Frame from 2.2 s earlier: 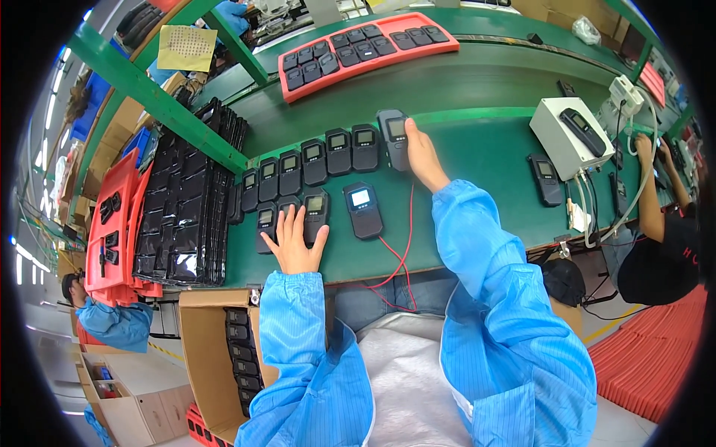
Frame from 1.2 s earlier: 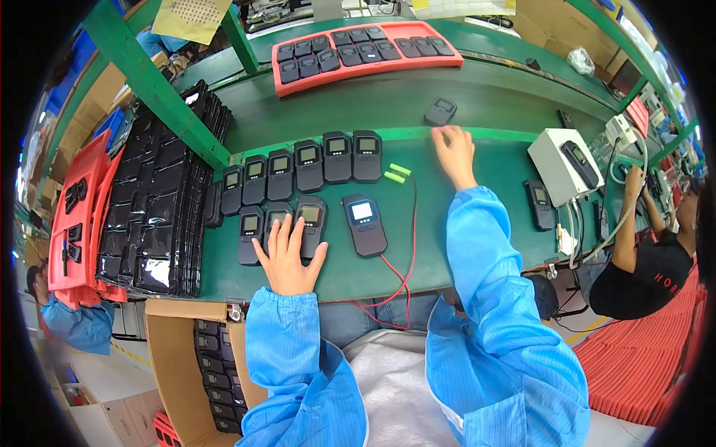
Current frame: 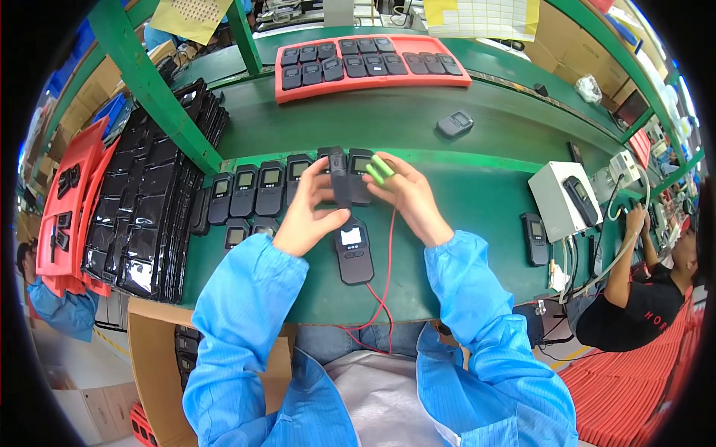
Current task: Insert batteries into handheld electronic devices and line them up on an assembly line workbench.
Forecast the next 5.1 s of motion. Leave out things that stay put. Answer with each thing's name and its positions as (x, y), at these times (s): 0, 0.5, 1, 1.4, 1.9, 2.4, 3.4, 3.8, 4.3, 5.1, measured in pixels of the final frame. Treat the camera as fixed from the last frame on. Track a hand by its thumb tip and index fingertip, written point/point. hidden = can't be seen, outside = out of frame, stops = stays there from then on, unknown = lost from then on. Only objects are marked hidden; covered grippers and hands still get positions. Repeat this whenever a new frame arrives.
black handheld device: (339, 181) (364, 175) (365, 180) (364, 195) (393, 175) (389, 175) (405, 180) (404, 186) (382, 193) (394, 190)
black handheld device: hidden hidden hidden (231, 91) (231, 91) (231, 91) (231, 91) (231, 91) (231, 91) (260, 107)
left hand: (345, 213)/(328, 163) (367, 210)/(351, 162) (372, 220)/(360, 166) (372, 223)/(369, 178) (372, 209)/(374, 196) (373, 222)/(373, 216) (373, 223)/(374, 219) (362, 208)/(364, 199) (229, 110)/(217, 102) (261, 109)/(249, 116)
right hand: (384, 177)/(379, 155) (373, 209)/(379, 180) (364, 228)/(380, 189) (358, 226)/(369, 188) (394, 176)/(391, 165) (393, 173)/(391, 163) (407, 171)/(412, 151) (412, 167)/(414, 161) (399, 171)/(398, 170) (406, 168)/(405, 168)

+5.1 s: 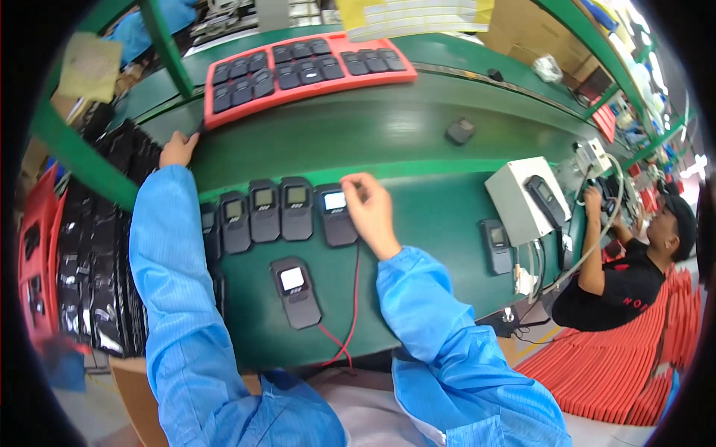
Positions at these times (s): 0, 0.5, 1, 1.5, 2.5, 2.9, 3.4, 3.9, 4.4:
black handheld device: (337, 213) (349, 201) (353, 198) (352, 200) (350, 205) (347, 206) (345, 207) (346, 206) (341, 201)
black handheld device: (192, 136) (222, 306) (246, 285) stops
stack of black plastic trays: (98, 257) (98, 257) (98, 257) (99, 264) (105, 286) (101, 302) (103, 291) (95, 291) (95, 291)
left hand: (198, 134)/(187, 142) (204, 295)/(221, 281) (104, 366)/(97, 362) (107, 334)/(120, 329) (116, 372)/(122, 371) (118, 395)/(120, 385) (107, 382)/(111, 374) (189, 333)/(179, 308) (287, 259)/(283, 229)

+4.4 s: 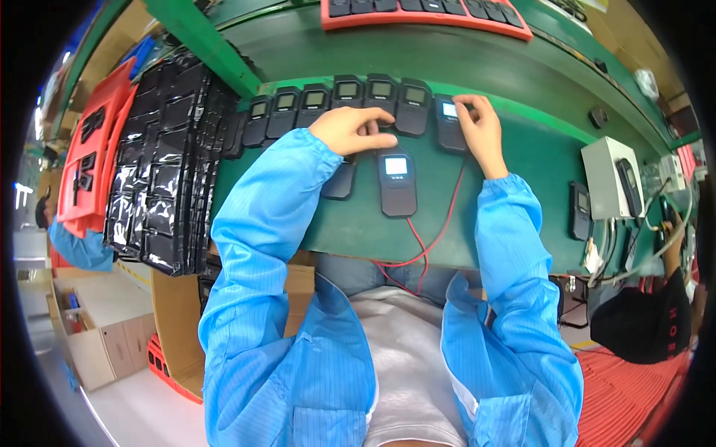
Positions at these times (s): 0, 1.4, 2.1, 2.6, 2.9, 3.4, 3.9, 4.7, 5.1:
black handheld device: (450, 122) (445, 131) (442, 130) (440, 132) (438, 132) (446, 131) stops
left hand: (389, 156)/(388, 130) (385, 191)/(393, 157) (387, 170)/(399, 145) (390, 167)/(398, 144) (394, 167)/(400, 143) (405, 167)/(408, 145) (407, 166)/(410, 145) (407, 157)/(410, 142) (400, 144)/(410, 139)
right hand: (457, 106)/(457, 102) (458, 111)/(458, 106) (456, 112)/(456, 111) (450, 123)/(455, 112) (448, 120)/(455, 111) (458, 118)/(463, 111) stops

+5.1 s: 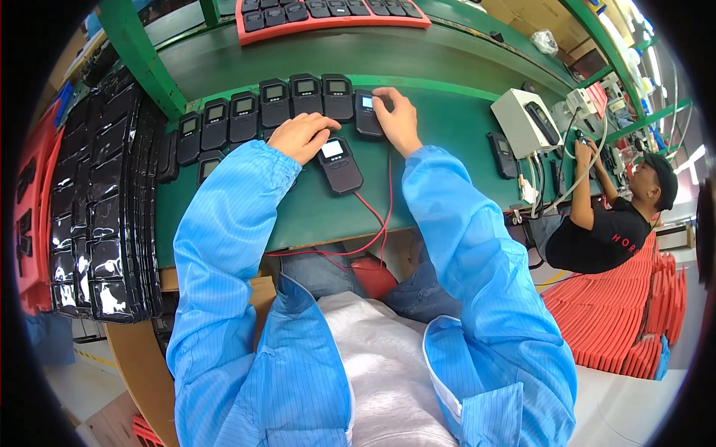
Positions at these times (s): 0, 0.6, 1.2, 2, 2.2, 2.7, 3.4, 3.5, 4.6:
black handheld device: (368, 114) (365, 116) (365, 117) (371, 136) stops
left hand: (326, 133)/(334, 128) (323, 139)/(331, 134) (325, 133)/(332, 132) (332, 141)/(329, 137) (334, 145)/(329, 138) (334, 170)/(329, 141) (334, 170)/(338, 138) (338, 163)/(338, 139) (228, 127)/(214, 106)
right hand: (375, 99)/(377, 93) (375, 102)/(373, 96) (377, 105)/(376, 98) (383, 127)/(377, 111) stops

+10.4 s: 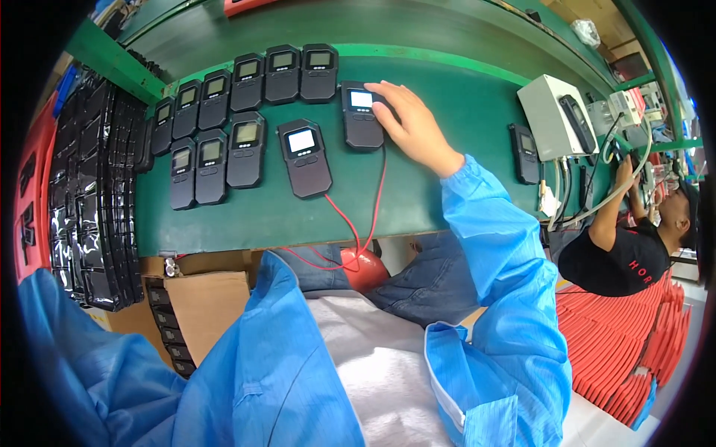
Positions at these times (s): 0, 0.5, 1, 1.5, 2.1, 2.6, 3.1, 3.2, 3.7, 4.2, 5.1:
black handheld device: (361, 115) (361, 116) (353, 115) (322, 104) (293, 114) (357, 80) outside stops
pair of green batteries on a red wire: hidden hidden hidden hidden hidden (340, 134) (340, 134) (340, 134) (340, 134) (369, 97) hidden
black handheld device: (319, 73) (319, 73) (319, 73) (319, 73) (319, 73) (319, 73) (319, 73) (319, 73) (341, 65) (348, 79) (358, 87)
right hand: (376, 107)/(370, 86) (365, 124)/(369, 86) (357, 153)/(371, 76) (351, 137)/(378, 63) (323, 154)/(324, 139) (397, 99)/(402, 105) (432, 73)/(427, 69) (405, 94)/(402, 85) (354, 152)/(357, 126) (374, 114)/(378, 99) (359, 149)/(381, 92)

